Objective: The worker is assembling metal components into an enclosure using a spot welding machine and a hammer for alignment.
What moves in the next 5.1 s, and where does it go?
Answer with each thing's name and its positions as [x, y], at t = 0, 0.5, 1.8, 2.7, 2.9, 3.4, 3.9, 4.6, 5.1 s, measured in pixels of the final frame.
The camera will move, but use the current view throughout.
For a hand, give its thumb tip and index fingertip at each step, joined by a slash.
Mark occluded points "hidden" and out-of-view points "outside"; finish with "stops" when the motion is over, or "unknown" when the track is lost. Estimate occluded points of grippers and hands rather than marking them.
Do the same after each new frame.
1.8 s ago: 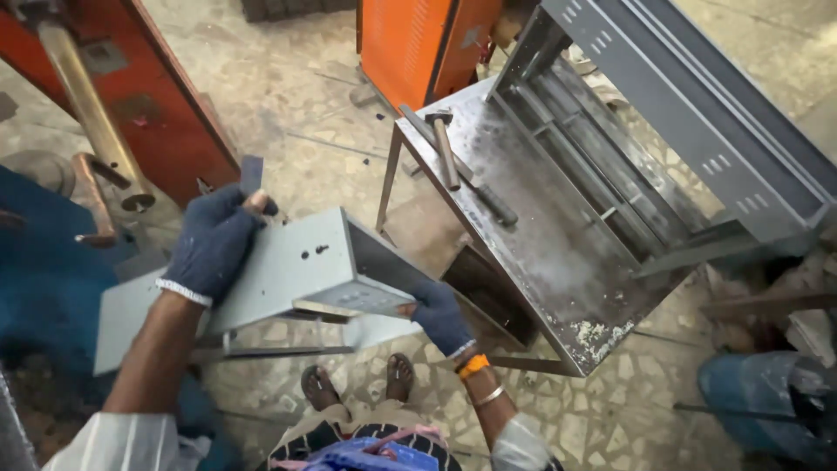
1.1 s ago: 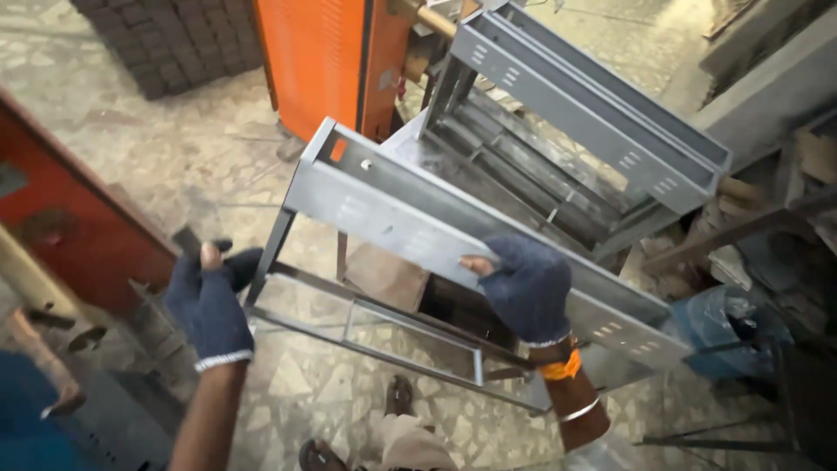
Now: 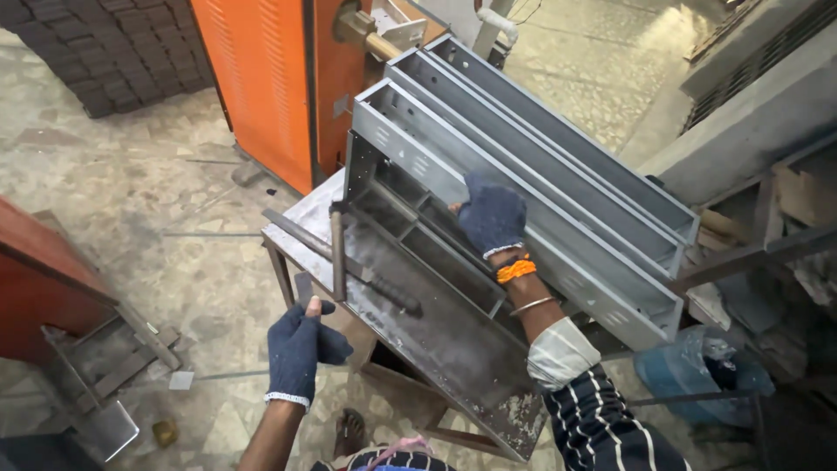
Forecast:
grey louvred metal enclosure frame: [490, 249] [493, 252] [520, 237] [520, 237] [520, 237] [520, 237] [520, 237] [500, 223] [507, 209]
wooden-handled hammer: [339, 249] [339, 249] [353, 232] [346, 223] stops
long metal file with dark handle: [343, 262] [343, 262] [343, 262] [345, 244] [349, 246] [349, 269] [346, 261] [355, 276] [355, 276]
small flat metal strip: [305, 289] [341, 285] [307, 337] [308, 305] [307, 301] [306, 299] [302, 305] [467, 247] [502, 217]
left hand: [313, 300]/[331, 310] [346, 296]/[362, 309] [317, 351]/[337, 356] [316, 315]/[337, 326] [315, 309]/[336, 320] [316, 309]/[335, 321] [308, 313]/[328, 321] [451, 258]/[451, 242] [490, 237]/[485, 228]
right hand: [450, 206]/[468, 186] [448, 203]/[466, 187] [347, 268]/[361, 255] [369, 279]/[370, 260] [372, 276]/[373, 264] [361, 288]/[370, 274] [371, 268]/[374, 253] [433, 276]/[463, 231] [436, 268]/[444, 238]

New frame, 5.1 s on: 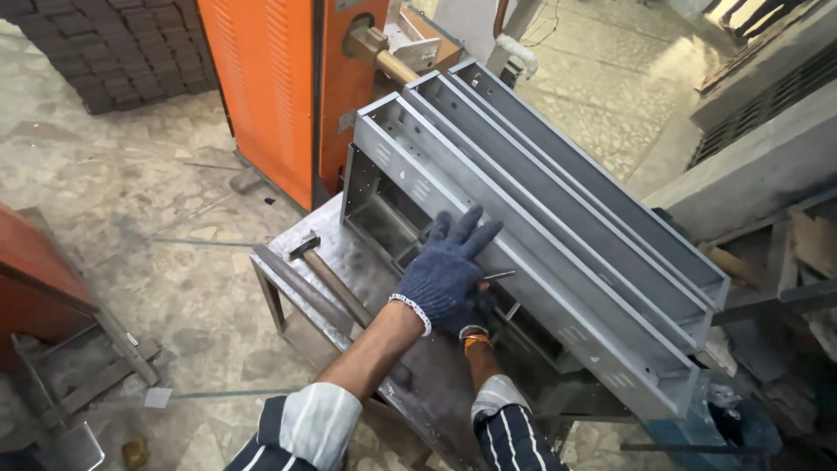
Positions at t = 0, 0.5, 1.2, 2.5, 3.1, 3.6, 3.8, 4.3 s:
grey louvred metal enclosure frame: [504, 275] [503, 277] [361, 458] stops
wooden-handled hammer: [328, 277] [328, 277] [335, 278] [313, 308] stops
small flat metal strip: [497, 276] [500, 276] [371, 345] hidden hidden outside outside outside
left hand: [483, 297]/[478, 286] [483, 295]/[482, 284] [366, 364]/[361, 358] outside outside outside outside outside
right hand: [424, 307]/[435, 275] [426, 309]/[433, 288] [362, 299]/[366, 276] outside outside outside [202, 436]/[181, 447] outside

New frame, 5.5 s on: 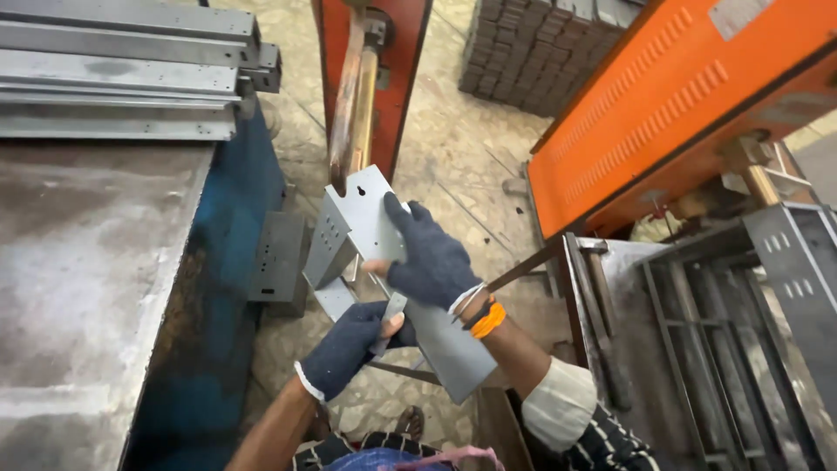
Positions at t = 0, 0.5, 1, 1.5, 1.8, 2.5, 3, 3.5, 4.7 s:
small flat metal strip: [391, 318] [315, 236] [317, 210] [334, 202] [335, 200] [335, 195] [334, 195] [330, 197] [329, 204]
left hand: [400, 314]/[415, 325] [323, 254]/[326, 259] [323, 210]/[327, 195] [340, 208]/[338, 194] [340, 205]/[340, 192] [341, 202]/[345, 185] [340, 201]/[335, 182] [336, 202]/[340, 189] [337, 206]/[338, 191]
right hand: [372, 260]/[390, 196] [368, 288]/[395, 197] [372, 294]/[391, 198] [373, 294]/[392, 199] [369, 293]/[392, 198] [363, 284]/[394, 196] [361, 280]/[389, 199] [367, 279]/[390, 196] [373, 279]/[391, 202]

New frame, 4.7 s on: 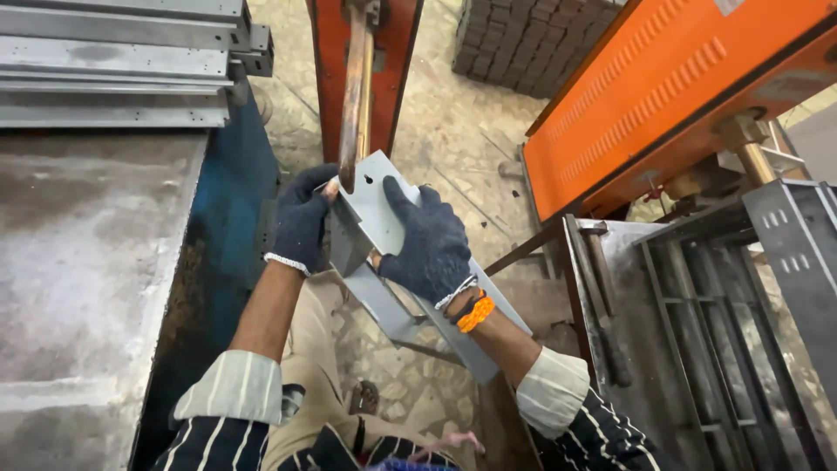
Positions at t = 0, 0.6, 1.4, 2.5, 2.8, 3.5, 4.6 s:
left hand: [335, 188]/[335, 173] [336, 189]/[338, 175] [337, 191]/[339, 177] [364, 205]/[341, 179] [342, 196]/[338, 181] [368, 209]/[337, 185] [377, 213]/[336, 176]

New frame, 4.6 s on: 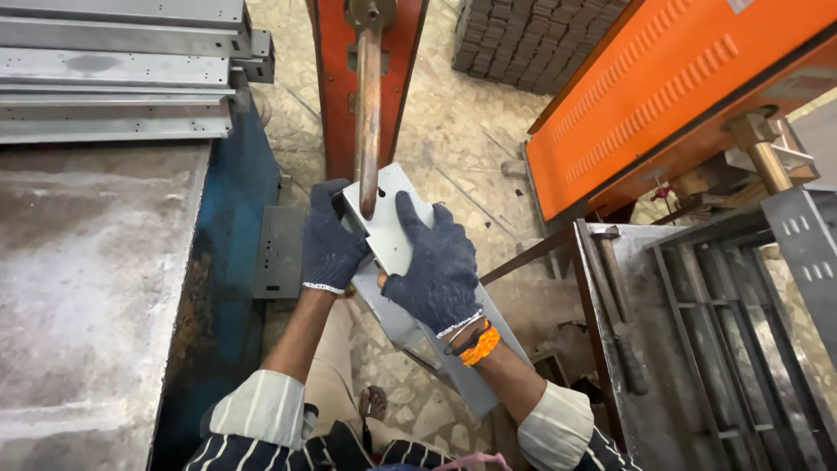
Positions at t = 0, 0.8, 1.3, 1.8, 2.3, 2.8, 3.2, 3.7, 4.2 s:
grey louvred metal enclosure frame: [429, 290] [434, 298] [442, 329] [546, 363] [621, 351] [580, 322] [541, 328] [485, 325] [480, 316]
wooden-handled hammer: [612, 268] [612, 268] [612, 268] [612, 268] [612, 268] [612, 268] [602, 247] [608, 243] [566, 233]
small flat metal strip: hidden [358, 253] [352, 256] [450, 271] [486, 281] hidden hidden hidden hidden
left hand: [389, 225]/[347, 188] [369, 256]/[359, 196] [346, 268]/[361, 234] [439, 270]/[458, 251] [476, 261]/[480, 260] [550, 281]/[544, 296] [568, 303]/[542, 296] [518, 305]/[487, 293] [514, 308]/[481, 290]
right hand: [383, 279]/[404, 194] [389, 296]/[417, 209] [402, 330]/[428, 249] [504, 346]/[548, 280] [575, 327]/[622, 269] [605, 276]/[640, 254] [611, 259]/[624, 258] [623, 247]/[617, 265] [605, 241]/[594, 228]

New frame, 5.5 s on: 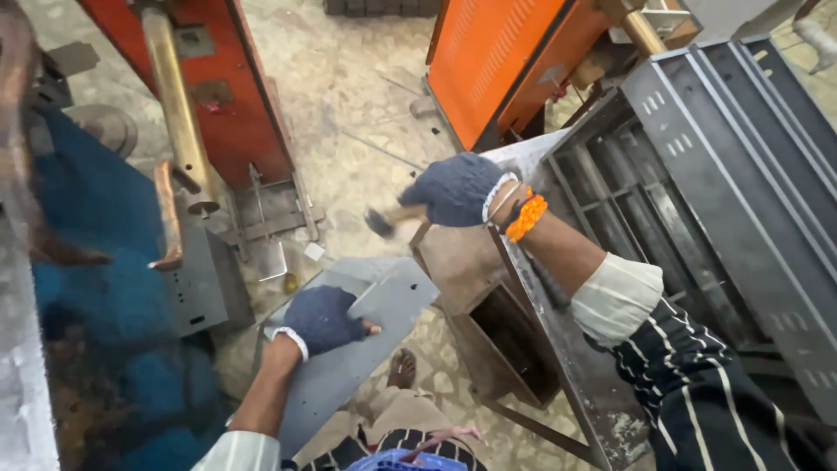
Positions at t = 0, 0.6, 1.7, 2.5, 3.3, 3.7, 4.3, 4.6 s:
grey louvred metal enclosure frame: [337, 347] [314, 341] [310, 338] [292, 362] [326, 350] [276, 345] [229, 332] [232, 335]
wooden-handled hammer: [405, 215] [424, 215] [402, 206] [519, 163] [511, 211] stops
left hand: [374, 327]/[350, 309] [362, 318]/[319, 313] [359, 326]/[324, 309] [337, 331]/[295, 330] [304, 346]/[302, 338] [268, 360]/[273, 342] [254, 330]/[258, 325] [246, 334]/[256, 320]
right hand: [435, 218]/[419, 211] [446, 227]/[438, 200] [430, 217]/[411, 200] [528, 183]/[522, 162] [299, 289]/[291, 288] [208, 286]/[226, 291] [186, 333]/[196, 213] [214, 267]/[261, 194]

